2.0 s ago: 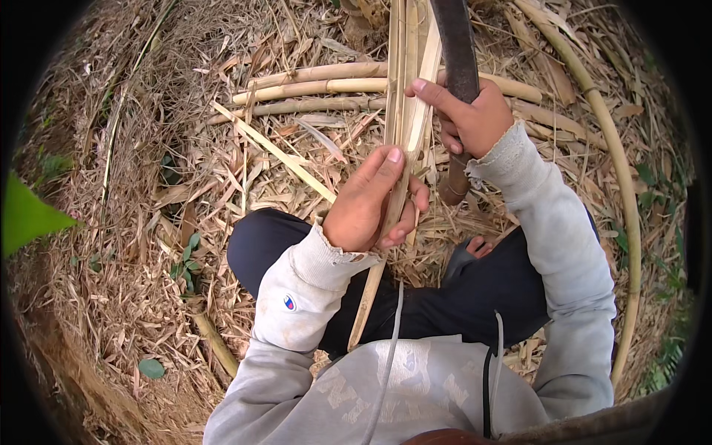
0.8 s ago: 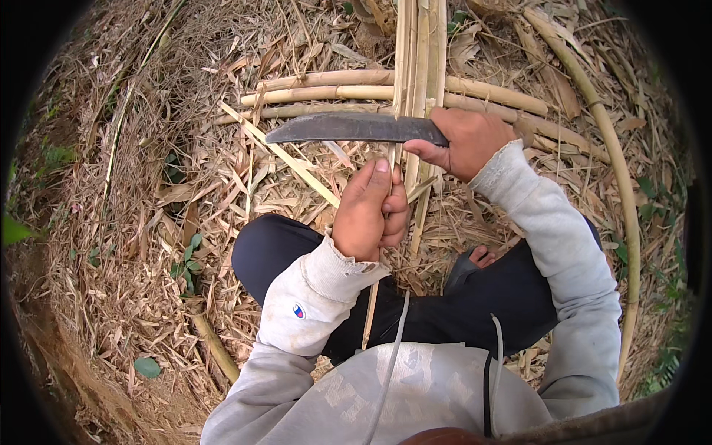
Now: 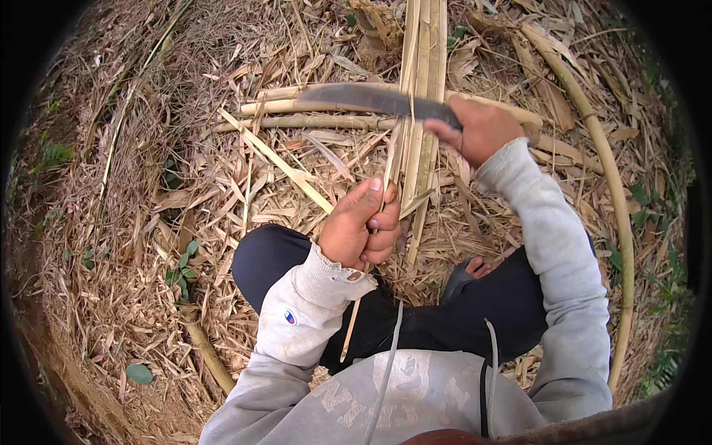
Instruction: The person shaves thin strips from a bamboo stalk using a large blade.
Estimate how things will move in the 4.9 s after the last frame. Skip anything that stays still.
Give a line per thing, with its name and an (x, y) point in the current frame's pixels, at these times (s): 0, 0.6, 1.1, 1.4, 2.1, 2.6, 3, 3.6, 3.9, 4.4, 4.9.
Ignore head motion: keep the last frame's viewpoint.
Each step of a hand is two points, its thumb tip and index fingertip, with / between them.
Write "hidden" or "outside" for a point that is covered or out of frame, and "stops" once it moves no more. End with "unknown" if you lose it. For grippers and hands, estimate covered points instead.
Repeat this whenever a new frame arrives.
machete with wooden handle: (400, 105) (492, 17) (387, 161) (390, 153) (459, 34) (432, 63) (506, 37) (529, 62) (516, 57) (422, 70) (379, 150)
long flat bamboo strip: (397, 145) (438, 137) (398, 125) (406, 126) (400, 143) (401, 139) (431, 135) (456, 155) (441, 111) (432, 123) (405, 115)
left hand: (378, 180)/(387, 199) (390, 178)/(400, 220) (391, 178)/(397, 204) (394, 182)/(400, 205) (390, 194)/(385, 216) (385, 207)/(379, 223) (390, 214)/(390, 254) (413, 180)/(448, 214) (431, 149)/(426, 160) (407, 152)/(425, 179) (384, 163)/(398, 193)
right hand: (427, 123)/(458, 118) (506, 49)/(517, 92) (403, 187)/(445, 173) (412, 176)/(455, 159) (473, 83)/(496, 112) (456, 86)/(477, 112) (487, 42)/(474, 81) (493, 63)/(462, 83) (477, 75)/(467, 96) (454, 130)/(462, 136) (409, 173)/(447, 145)

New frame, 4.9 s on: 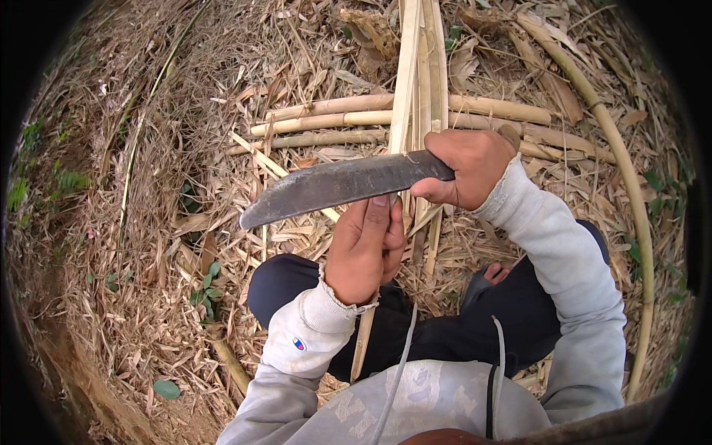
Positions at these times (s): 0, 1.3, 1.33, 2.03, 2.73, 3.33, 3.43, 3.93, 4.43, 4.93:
machete with wooden handle: (378, 176) (364, 219) (363, 212) (440, 39) (370, 212) (364, 205) (363, 206) (385, 167) (446, 61) (435, 81)
long flat bamboo strip: (398, 139) (389, 151) (388, 154) (394, 163) (388, 167) (387, 174) (386, 177) (377, 191) (390, 184) (409, 177)
left hand: (381, 191)/(398, 218) (373, 211)/(387, 231) (374, 212)/(389, 233) (369, 233)/(381, 259) (382, 218)/(395, 234) (383, 217)/(395, 226) (381, 221)/(393, 230) (382, 228)/(378, 207) (385, 245)/(382, 226) (390, 238)/(407, 225)
right hand: (409, 197)/(447, 162) (393, 237)/(429, 194) (397, 230)/(432, 189) (462, 101)/(487, 113) (398, 225)/(437, 198) (388, 217)/(430, 199) (386, 225)/(427, 200) (410, 193)/(449, 178) (466, 89)/(493, 114) (415, 118)/(438, 146)

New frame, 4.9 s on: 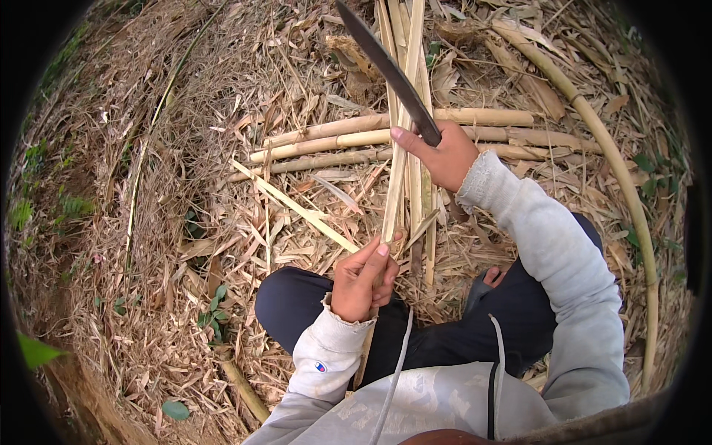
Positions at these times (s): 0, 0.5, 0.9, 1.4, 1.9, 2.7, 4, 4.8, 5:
machete with wooden handle: (409, 98) (413, 107) (394, 151) (443, 58) (454, 88) (482, 81) (405, 102) (437, 90) (374, 146)
long flat bamboo strip: (395, 189) (399, 159) (402, 132) (378, 143) (415, 194) (432, 186) hidden (408, 199) (386, 193)
left hand: (381, 246)/(397, 234) (390, 176)/(392, 167) (383, 158)/(407, 158) (375, 168)/(388, 179) (400, 220)/(416, 246) (410, 217)/(436, 245) unknown
right hand: (394, 134)/(419, 158) (395, 172)/(415, 185) (400, 196)/(407, 210) (445, 106)/(445, 124) (428, 133)/(437, 143) (450, 98)/(462, 120) (427, 135)/(451, 144) (403, 129)/(423, 157) (381, 197)/(406, 198)

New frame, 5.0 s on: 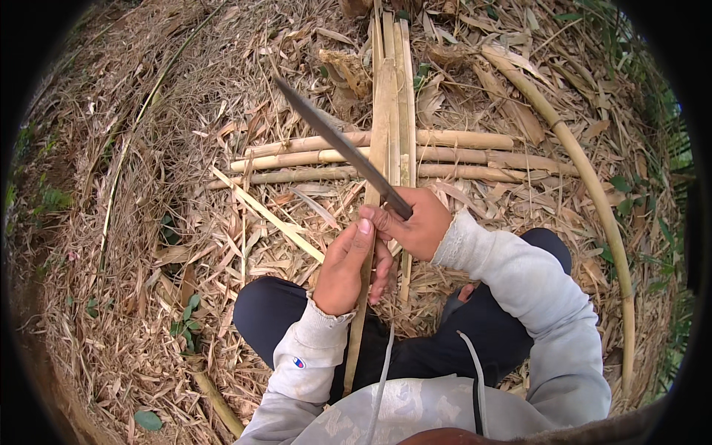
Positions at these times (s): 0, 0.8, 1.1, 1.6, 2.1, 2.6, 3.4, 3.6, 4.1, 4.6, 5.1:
machete with wooden handle: (362, 165) (431, 80) (364, 130) (354, 249) (355, 225) (374, 139) (366, 184) (381, 166) (460, 68) (451, 106) (475, 109)
long flat bamboo strip: (370, 211) (378, 238) (367, 227) (360, 221) (362, 247) (364, 246) (374, 255) (377, 253) (362, 256) (400, 251) (406, 247)
left hand: (362, 223)/(384, 241) (365, 264)/(375, 289) (352, 252)/(376, 274) (351, 249)/(368, 263) (355, 255)/(372, 270) (356, 263)/(376, 279) (361, 271)/(380, 291) (367, 277)/(385, 293) (350, 286)/(372, 306) (367, 281)/(400, 308) (376, 277)/(411, 302)
right hand: (366, 215)/(389, 217) (431, 147)/(445, 157) (409, 156)/(432, 180) (375, 261)/(410, 231) (373, 230)/(410, 217) (400, 155)/(429, 169) (387, 198)/(427, 195) (403, 174)/(440, 183) (469, 94)/(487, 133) (423, 130)/(438, 158) (439, 126)/(442, 138)

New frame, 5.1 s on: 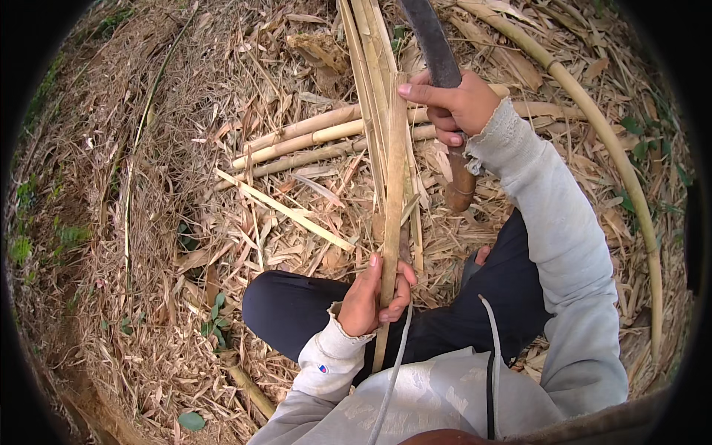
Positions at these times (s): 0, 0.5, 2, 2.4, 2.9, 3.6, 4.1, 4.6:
machete with wooden handle: (441, 58) (471, 36) (336, 149) (335, 142) (344, 134) (439, 44) (500, 36) (368, 138)
long flat bamboo strip: (393, 217) (383, 200) (340, 194) (338, 192) (340, 187) (394, 192) (426, 180) (239, 197)
left hand: (370, 252)/(412, 273) (367, 261)/(396, 284) (336, 211)/(352, 225) (333, 217)/(351, 231) (339, 219)/(354, 236) (356, 209)/(394, 223) (395, 223)/(419, 249) (244, 205)/(258, 181)
right hand: (403, 85)/(414, 96) (432, 44)/(429, 62) (359, 175)/(396, 154) (353, 171)/(392, 161) (368, 120)/(405, 126) (400, 63)/(409, 77) (460, 33)/(456, 29) (356, 187)/(368, 189)

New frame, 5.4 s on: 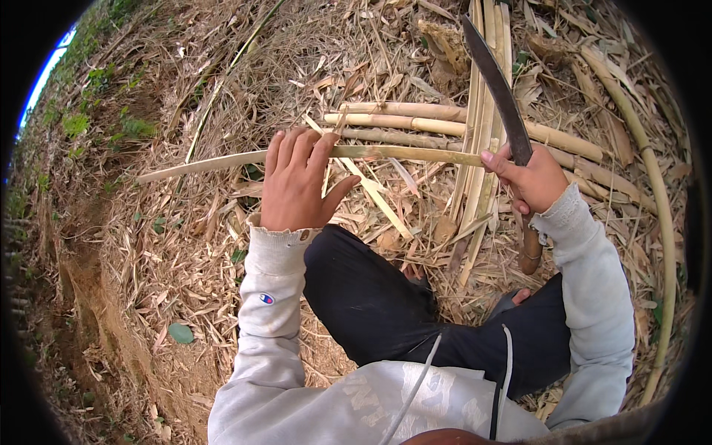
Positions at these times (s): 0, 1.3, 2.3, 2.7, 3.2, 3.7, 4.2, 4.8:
machete with wooden handle: (512, 120) (424, 180) (421, 153) (438, 144) (420, 175) (425, 168) (486, 106) (431, 172)
long flat bamboo strip: (332, 151) (433, 154) (429, 170) (432, 166) (435, 152) (443, 149) (443, 165) (448, 155)
left hand: (343, 165)/(326, 142) (421, 178)/(433, 204) (419, 172)/(425, 204) (421, 173)/(425, 202) (419, 185)/(426, 209) (420, 179)/(437, 202) (427, 184)/(455, 202) (427, 183)/(444, 209)
right hand: (484, 158)/(497, 176) (444, 195)/(482, 175) (443, 187)/(483, 164) (453, 176)/(494, 157) (447, 194)/(487, 175) (453, 193)/(479, 179) (506, 119)/(495, 156) (448, 195)/(482, 179)

